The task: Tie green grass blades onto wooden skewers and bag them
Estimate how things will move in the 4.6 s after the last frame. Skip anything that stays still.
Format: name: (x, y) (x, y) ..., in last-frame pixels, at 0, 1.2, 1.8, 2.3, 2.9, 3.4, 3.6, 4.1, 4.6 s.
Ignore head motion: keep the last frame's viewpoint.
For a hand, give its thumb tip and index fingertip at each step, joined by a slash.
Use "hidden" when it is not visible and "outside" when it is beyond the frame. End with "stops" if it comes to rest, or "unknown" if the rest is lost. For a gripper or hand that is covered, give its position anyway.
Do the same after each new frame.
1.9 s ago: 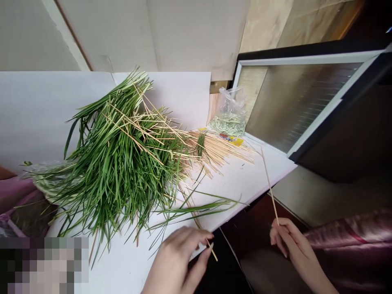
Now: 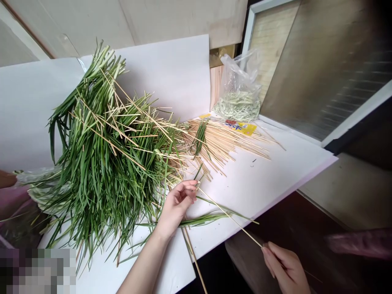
green grass blade with pale stem: (195, 188) (196, 189) (196, 190) (196, 190) (191, 202) (191, 202) (192, 201) (191, 203) (191, 205)
left hand: (196, 192)/(198, 183) (199, 193)/(198, 190) (197, 193)/(196, 193) (199, 193)/(198, 188) (201, 191)/(201, 193) (197, 188)/(198, 187) (199, 189)/(199, 188) stops

